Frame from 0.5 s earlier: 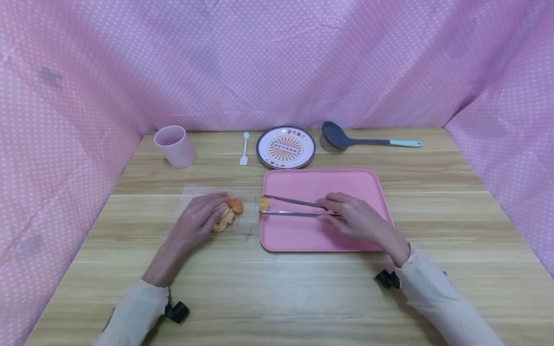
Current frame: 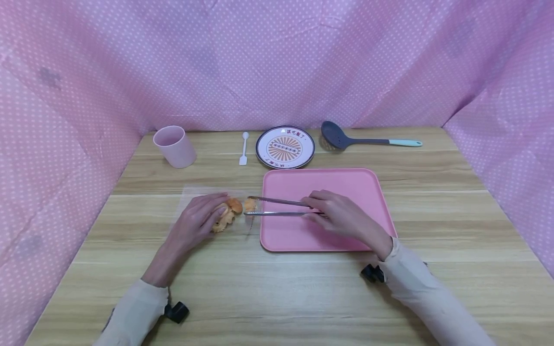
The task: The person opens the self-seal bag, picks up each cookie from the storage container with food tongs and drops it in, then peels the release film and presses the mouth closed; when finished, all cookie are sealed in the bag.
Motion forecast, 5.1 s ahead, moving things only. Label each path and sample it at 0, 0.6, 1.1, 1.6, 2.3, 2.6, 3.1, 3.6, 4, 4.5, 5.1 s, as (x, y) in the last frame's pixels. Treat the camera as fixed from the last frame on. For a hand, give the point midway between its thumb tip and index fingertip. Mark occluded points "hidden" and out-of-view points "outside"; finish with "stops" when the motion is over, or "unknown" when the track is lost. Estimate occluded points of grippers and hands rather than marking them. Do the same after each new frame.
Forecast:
metal food tongs: (287, 208) (274, 207) (266, 206) (261, 206) (263, 206) (265, 207) (269, 209) (286, 209) (311, 204) (354, 198) (397, 198)
small golden cookie: (250, 205) (236, 205) (230, 204) (228, 204) (228, 203) (228, 203) hidden hidden hidden hidden hidden
right hand: (301, 212) (288, 211) (279, 211) (274, 210) (272, 211) (274, 213) (281, 217) (298, 216) (322, 212) (363, 211) (408, 212)

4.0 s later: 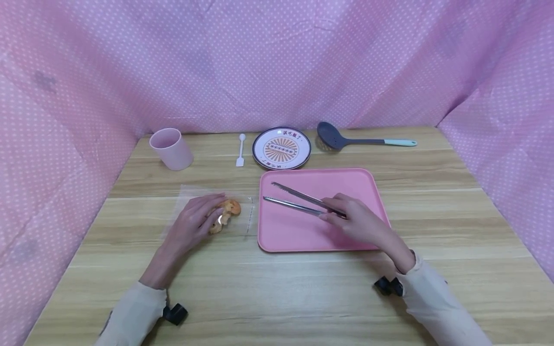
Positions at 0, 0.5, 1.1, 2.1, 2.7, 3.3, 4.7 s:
metal food tongs: (307, 204) (350, 198) (392, 197) (422, 203) (422, 205) (422, 207) (428, 219)
right hand: (319, 212) (360, 210) (404, 211) (429, 222) (431, 219) (434, 219) (290, 221)

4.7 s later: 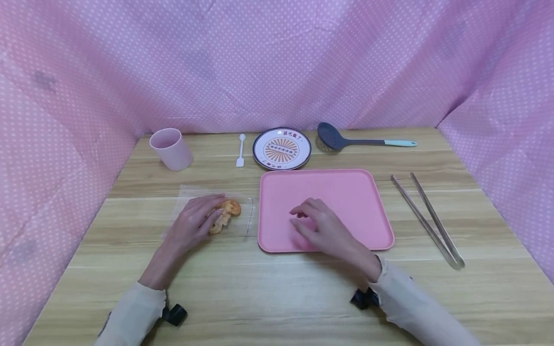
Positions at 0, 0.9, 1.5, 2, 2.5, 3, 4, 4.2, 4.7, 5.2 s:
left hand: (220, 207) (220, 207) (220, 207) (220, 205) (227, 186) (241, 191) (244, 194) (244, 192) (241, 189) (235, 182)
right hand: (290, 221) (237, 235) (229, 237) (228, 235) (229, 235) (229, 235) (230, 236) (230, 235) (230, 234) (231, 229)

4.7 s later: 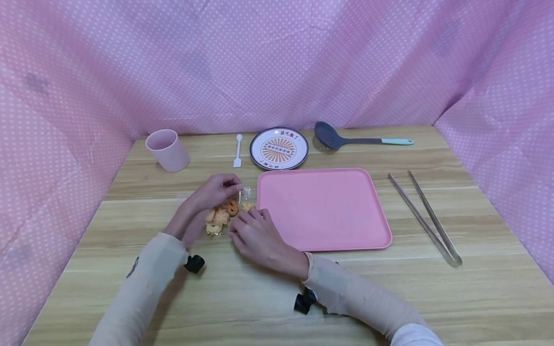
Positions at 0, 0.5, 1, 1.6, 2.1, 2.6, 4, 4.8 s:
clear self-seal bag with cookies: (216, 216) (219, 214) (229, 208) (240, 199) (247, 198) (261, 196) (275, 199) (280, 203)
left hand: (239, 189) (232, 183) (221, 172) (212, 165) (209, 160) (221, 157) (257, 161) (267, 168)
right hand: (227, 236) (229, 230) (246, 219) (266, 205) (284, 195) (304, 185) (285, 165) (273, 162)

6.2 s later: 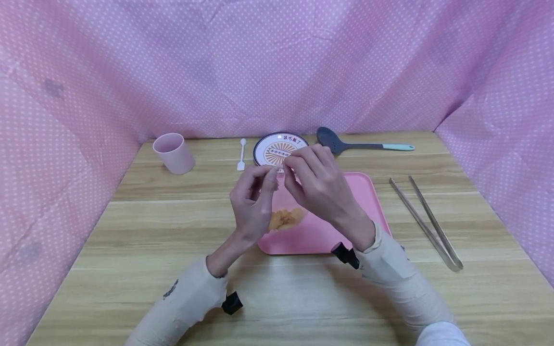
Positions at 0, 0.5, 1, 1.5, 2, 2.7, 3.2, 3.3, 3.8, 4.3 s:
clear self-seal bag with cookies: (284, 208) (284, 208) (285, 209) (286, 208) (285, 207) (280, 203) (274, 200) (272, 198) (263, 197) (260, 197)
thin release film strip: hidden hidden hidden hidden (287, 171) (299, 166) (313, 162) (316, 162) (327, 161) (338, 163)
left hand: (274, 173) (274, 174) (277, 175) (276, 174) (276, 173) (264, 169) (254, 164) (251, 164) (239, 161) (233, 161)
right hand: (285, 165) (280, 171) (285, 169) (288, 165) (292, 161) (314, 153) (339, 152) (343, 153) (358, 155) (370, 157)

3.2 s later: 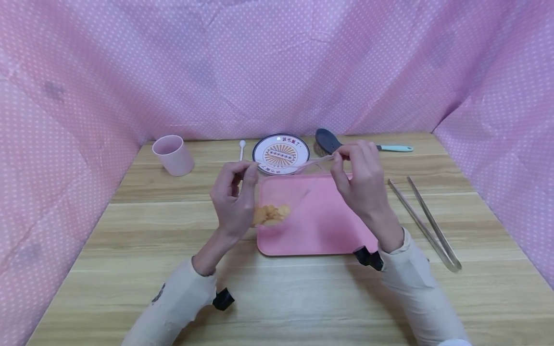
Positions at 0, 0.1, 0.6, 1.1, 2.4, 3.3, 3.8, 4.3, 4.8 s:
clear self-seal bag with cookies: (273, 201) (271, 200) (262, 199) (259, 198) (255, 197) (249, 197) stops
thin release film strip: (312, 163) (314, 163) (326, 163) (336, 164) (350, 165) (409, 199) (405, 208) (401, 212) (399, 213)
left hand: (253, 166) (250, 166) (238, 163) (233, 163) (227, 161) stops
right hand: (338, 154) (341, 154) (357, 157) (368, 158) (393, 161) (424, 177) (418, 186) (417, 193) (418, 185)

